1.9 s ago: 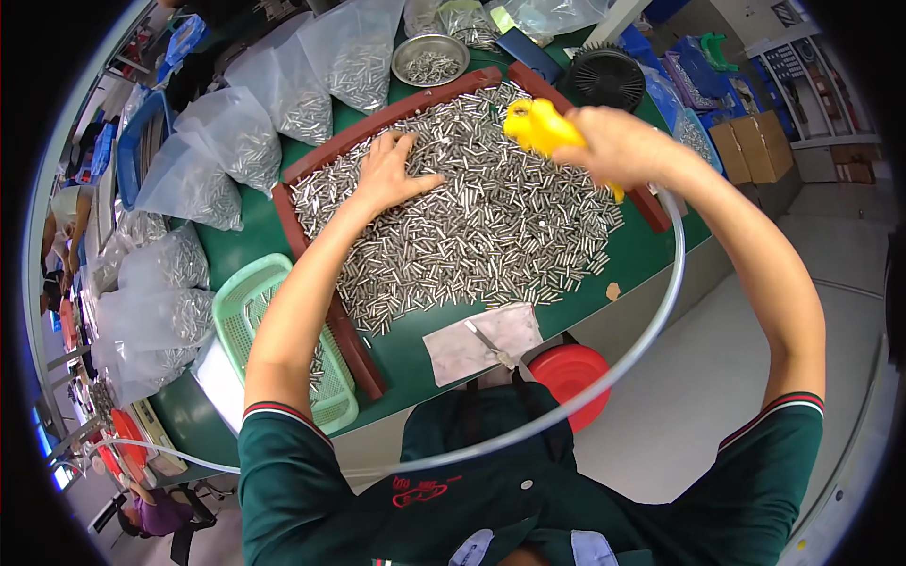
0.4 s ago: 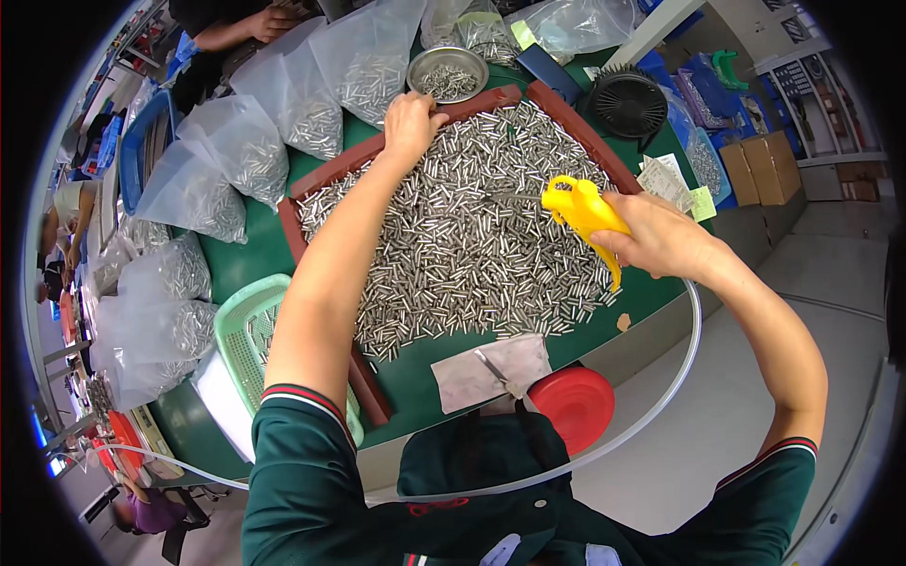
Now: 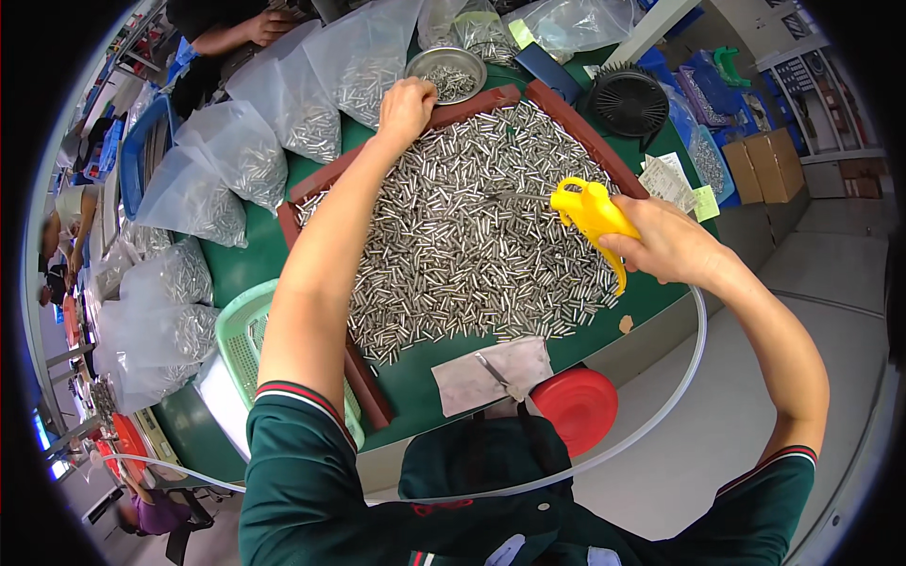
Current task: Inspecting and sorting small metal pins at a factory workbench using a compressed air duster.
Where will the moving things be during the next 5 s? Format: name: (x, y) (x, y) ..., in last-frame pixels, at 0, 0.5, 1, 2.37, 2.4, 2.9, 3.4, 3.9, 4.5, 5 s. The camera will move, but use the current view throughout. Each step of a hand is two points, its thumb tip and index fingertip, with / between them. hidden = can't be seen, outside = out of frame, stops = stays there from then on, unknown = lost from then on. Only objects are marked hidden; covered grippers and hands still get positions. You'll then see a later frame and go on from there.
yellow air duster gun with hose: (596, 215) (586, 215) (587, 220) (594, 217) (593, 218) (605, 218) (602, 210) (605, 213) (618, 234) (606, 218)
long thin pale strip: hidden hidden hidden (432, 108) (430, 101) (413, 68) (331, 29) outside (430, 64) (436, 81)
left hand: (428, 99)/(431, 96) (437, 130)/(443, 128) (433, 130)/(433, 127) (424, 87)/(426, 80) (421, 74)/(423, 67) outside unknown
right hand: (600, 240)/(610, 218) (591, 240)/(599, 216) (592, 250)/(609, 231) (598, 246)/(611, 232) (598, 246)/(611, 232) (606, 246)/(611, 231) (610, 240)/(613, 227) (616, 248)/(618, 234) (623, 264)/(625, 251) (612, 256)/(613, 247)

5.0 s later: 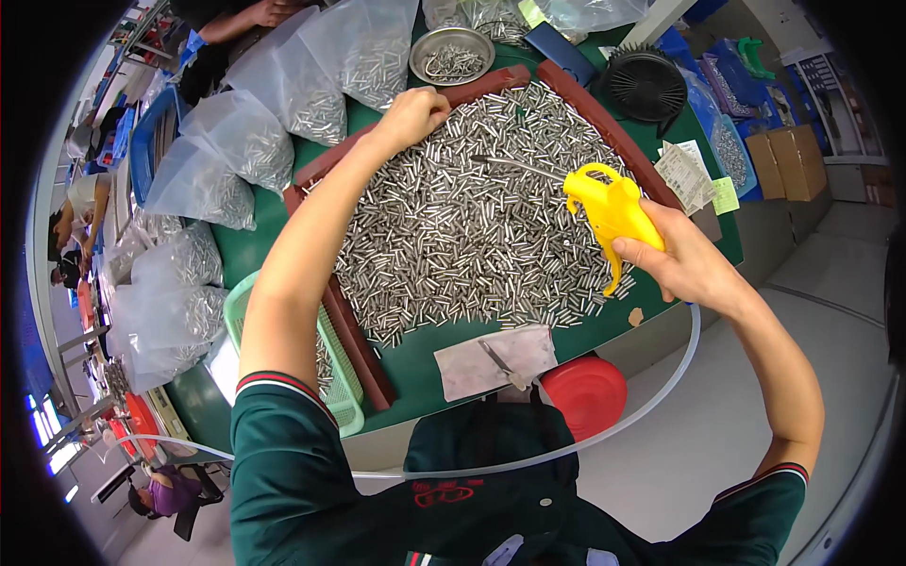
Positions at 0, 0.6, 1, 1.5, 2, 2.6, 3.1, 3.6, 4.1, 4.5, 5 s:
yellow air duster gun with hose: (613, 208) (611, 210) (618, 209) (620, 212) (631, 207) (622, 210) (581, 188) (626, 225) (636, 263) (639, 262) (615, 218)
left hand: (441, 115)/(441, 111) (442, 118)/(441, 119) (445, 120)/(447, 113) (443, 117)/(443, 117) (451, 114)/(451, 112) (509, 125)/(507, 113) (527, 167)/(540, 148) (527, 170)/(540, 142) (507, 164)/(508, 157) (439, 47)/(434, 34) (505, 233)/(494, 162)
right hand: (617, 249)/(620, 239) (613, 249)/(611, 237) (620, 243)/(619, 233) (621, 248)/(620, 240) (632, 249)/(633, 239) (626, 241)/(630, 221) (587, 228)/(591, 213) (613, 248)/(613, 254) (632, 294)/(637, 282) (634, 293)/(641, 273) (617, 252)/(634, 226)

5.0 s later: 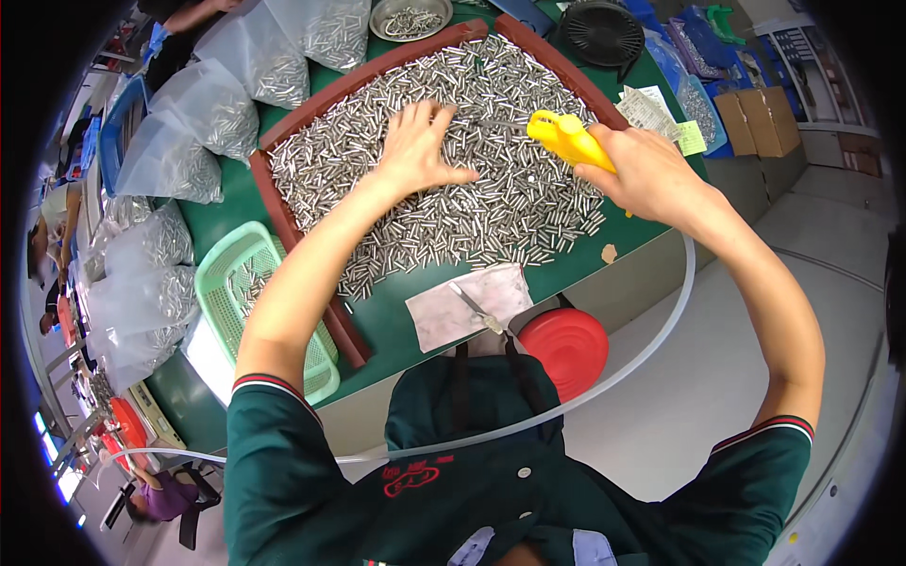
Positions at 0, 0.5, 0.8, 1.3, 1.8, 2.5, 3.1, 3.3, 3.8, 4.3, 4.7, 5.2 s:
yellow air duster gun with hose: (571, 140) (580, 140) (613, 134) (633, 142) (640, 140) (639, 93) (654, 139) (649, 114) (624, 87) (609, 62) (633, 65) (657, 124)
pile of small metal pins: (440, 170) (441, 164) (448, 165) (455, 163) stops
left hand: (465, 173)/(449, 107) (483, 174)/(483, 106) (484, 155)/(488, 110) (513, 162)/(511, 103) (524, 147)/(536, 112) (490, 160)/(495, 132) (528, 107)/(518, 57) (516, 97)/(519, 74) (488, 109)/(498, 90) (491, 84)/(491, 57) (492, 100)/(488, 96) (543, 127)/(552, 91)
right hand: (576, 171)/(591, 148) (592, 168)/(601, 141) (619, 168)/(628, 145) (640, 167)/(650, 146) (647, 168)/(656, 149) (643, 129)/(651, 109) (662, 164)/(670, 148) (654, 141)/(664, 129) (636, 113)/(644, 97) (616, 90)/(627, 82) (639, 109)/(647, 100) (668, 148)/(676, 134)

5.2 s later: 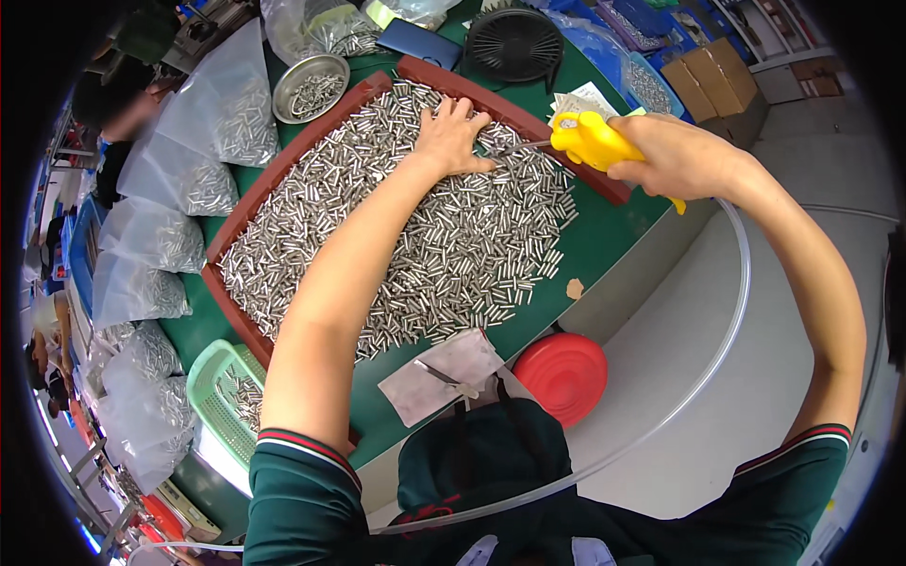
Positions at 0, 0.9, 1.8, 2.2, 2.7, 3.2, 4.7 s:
yellow air duster gun with hose: (595, 141) (647, 202) (590, 177) (566, 160) (541, 162) (525, 152) (484, 111)
left hand: (480, 165)/(481, 123) (508, 241)/(526, 183) (452, 192)/(454, 151) (422, 145)/(427, 130) (425, 179)/(409, 124) (400, 125)/(403, 110) (385, 156)/(358, 117)
right hand: (611, 168)/(620, 146) (661, 238)/(670, 213) (604, 214)/(607, 177) (584, 192)/(585, 153) (559, 193)/(563, 164) (545, 177)/(552, 147) (501, 144)/(508, 111)

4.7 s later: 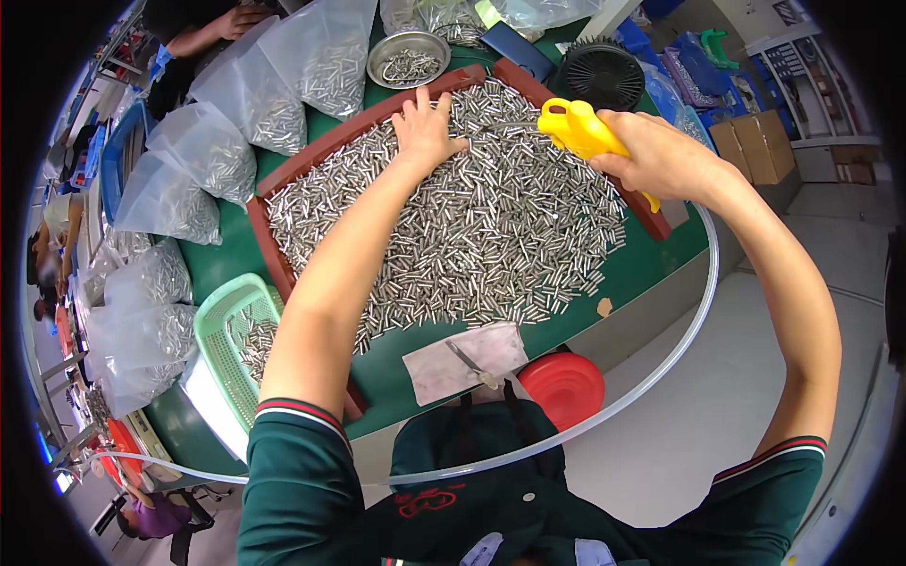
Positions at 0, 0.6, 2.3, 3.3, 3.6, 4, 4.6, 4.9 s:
yellow air duster gun with hose: (580, 130) (560, 100) (597, 163) (615, 208) (615, 219) (616, 215) (631, 248) (627, 251)
left hand: (456, 144)/(440, 101) (463, 154)/(457, 131) (477, 226)/(489, 151) (480, 250)/(508, 193) (493, 198)/(514, 181) (527, 155)/(528, 149) (478, 251)/(499, 217) (484, 268)/(525, 233)
right hand: (590, 161)/(598, 136) (571, 131)/(582, 113) (612, 192)/(617, 169) (627, 238)/(632, 211) (628, 251)/(632, 225) (624, 254)/(631, 227) (645, 275)/(654, 252) (634, 283)/(642, 257)

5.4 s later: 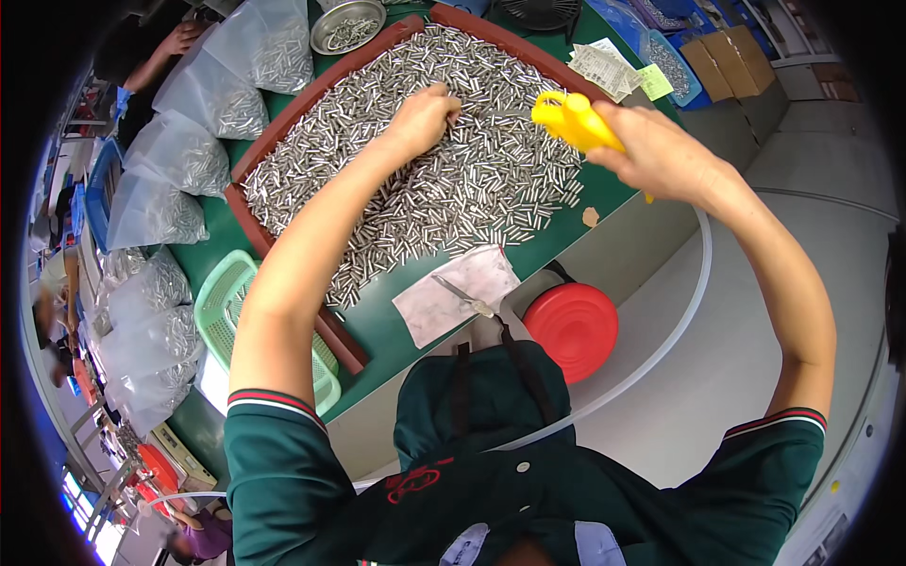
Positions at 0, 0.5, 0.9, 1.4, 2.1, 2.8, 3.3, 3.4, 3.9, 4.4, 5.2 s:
yellow air duster gun with hose: (576, 122) (531, 113) (538, 114) (549, 109) (487, 68) (486, 41) (418, 61) (417, 40) (430, 54) (408, 45) (443, 62)
pile of small metal pins: (415, 156) (409, 158) (406, 158) (410, 157) (410, 160) (411, 160) (392, 166) (401, 162) (407, 163) (398, 164) (406, 165)
left hand: (438, 117)/(446, 114) (408, 182)/(409, 112) (424, 143)/(425, 94) (474, 65)/(454, 67) (394, 145)/(374, 81) (398, 104)/(396, 89) (372, 144)/(369, 124) (355, 139)/(331, 112) (370, 139)/(356, 99) (346, 177)/(349, 163) (379, 113)/(350, 84)
right hand: (590, 156)/(599, 129) (549, 149)/(555, 117) (553, 145)/(559, 112) (566, 131)/(571, 102) (503, 96)/(511, 69) (496, 70)/(501, 41) (438, 73)/(451, 55) (431, 69)/(440, 49) (445, 77)/(456, 52) (422, 62)/(433, 42) (459, 85)/(464, 57)

